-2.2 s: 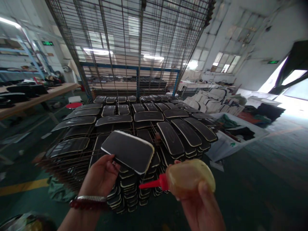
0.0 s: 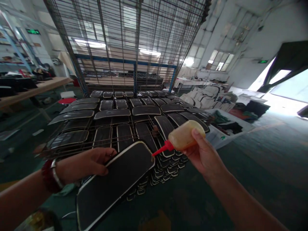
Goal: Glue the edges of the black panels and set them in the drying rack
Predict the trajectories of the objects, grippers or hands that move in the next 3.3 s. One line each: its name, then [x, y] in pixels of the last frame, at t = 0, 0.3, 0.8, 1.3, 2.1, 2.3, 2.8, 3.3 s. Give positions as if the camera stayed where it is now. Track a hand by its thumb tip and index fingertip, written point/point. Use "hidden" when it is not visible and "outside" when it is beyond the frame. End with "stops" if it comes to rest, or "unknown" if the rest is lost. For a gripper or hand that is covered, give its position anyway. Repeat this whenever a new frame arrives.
glue bottle with red nozzle: [185, 136] [186, 136] [187, 139] [178, 149] [174, 166] [176, 168] [169, 155] [181, 130]
black panel with white edging: [116, 185] [115, 183] [119, 179] [121, 179] [122, 166] [122, 161] [127, 160] [128, 177]
left hand: [112, 179]/[122, 164] [112, 177]/[123, 166] [118, 173]/[125, 162] [120, 170]/[124, 159] [120, 158]/[123, 149] [119, 154]/[120, 146] [123, 156]/[123, 148] [127, 172]/[127, 163]
right hand: [193, 129]/[187, 129] [193, 130]/[187, 131] [194, 133]/[189, 133] [185, 145]/[181, 144] [178, 167]/[177, 154] [182, 167]/[182, 152] [178, 149]/[172, 149] [187, 123]/[183, 125]

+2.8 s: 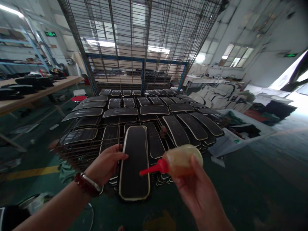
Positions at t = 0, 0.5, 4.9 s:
glue bottle with red nozzle: [181, 161] [194, 134] hidden
black panel with white edging: [135, 162] [136, 182] [152, 131]
left hand: [131, 158]/[131, 149] [136, 176]/[135, 166] unknown
right hand: [192, 156]/[183, 154] [203, 127]/[197, 128] unknown

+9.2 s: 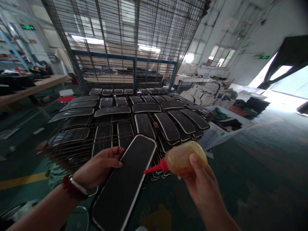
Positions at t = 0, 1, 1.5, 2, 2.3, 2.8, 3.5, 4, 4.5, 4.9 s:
glue bottle with red nozzle: [184, 158] [180, 165] [198, 158] [196, 156] [180, 159] [160, 162] [165, 167] [183, 145] [188, 128] [189, 131]
black panel with white edging: [125, 183] [123, 156] [127, 148] [128, 147] [122, 139] [134, 136] [127, 160] [120, 168] [118, 179] [117, 177]
left hand: [126, 168]/[124, 156] [115, 147]/[115, 139] [114, 150]/[109, 145] [116, 149]/[111, 143] [114, 146]/[109, 140] [138, 144]/[135, 145] [111, 141]/[122, 143] [121, 165]/[130, 154] [116, 176]/[133, 159] [117, 174]/[134, 158]
right hand: [190, 154]/[185, 152] [187, 163]/[182, 151] [207, 157]/[202, 146] [203, 159]/[200, 145] [190, 153]/[184, 143] [171, 155]/[159, 150] [173, 153]/[155, 152] [192, 138]/[180, 135] [195, 122]/[188, 123] [193, 126]/[188, 124]

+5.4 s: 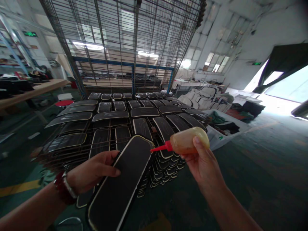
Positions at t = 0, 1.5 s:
glue bottle with red nozzle: [188, 142] [174, 174]
black panel with white edging: [121, 184] [118, 166]
left hand: [122, 177]/[132, 163] [119, 156]/[124, 146]
right hand: [194, 136]/[190, 136] [179, 175]/[176, 160]

